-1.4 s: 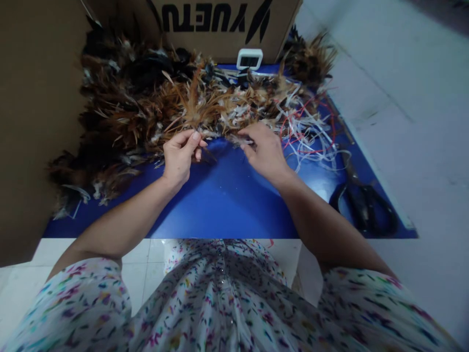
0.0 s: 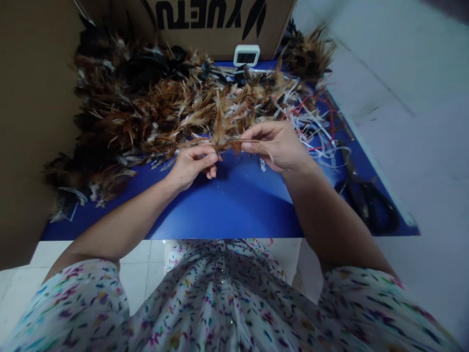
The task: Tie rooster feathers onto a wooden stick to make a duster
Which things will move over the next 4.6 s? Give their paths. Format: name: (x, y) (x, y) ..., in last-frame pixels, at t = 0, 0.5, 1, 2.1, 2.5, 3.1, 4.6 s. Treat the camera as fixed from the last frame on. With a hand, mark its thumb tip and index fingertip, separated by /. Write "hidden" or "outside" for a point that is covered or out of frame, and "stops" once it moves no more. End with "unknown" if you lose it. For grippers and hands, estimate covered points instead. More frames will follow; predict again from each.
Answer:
small bunch of brown rooster feathers: (219, 133) (224, 135) (224, 135) (218, 132) (221, 134) (222, 136) (226, 141)
single brown rooster feather: (235, 144) (241, 128) (237, 138) hidden hidden hidden hidden
left hand: (222, 156)/(219, 161) (226, 160)/(224, 165) (226, 161)/(223, 166) (221, 158)/(219, 165) (221, 163)/(220, 169) (222, 164)/(220, 170) (225, 168)/(221, 174)
right hand: (240, 147)/(242, 141) (248, 123)/(254, 124) (240, 133)/(248, 131) (226, 143)/(229, 145) (222, 153)/(223, 149) (221, 155)/(222, 152) (223, 161)/(226, 160)

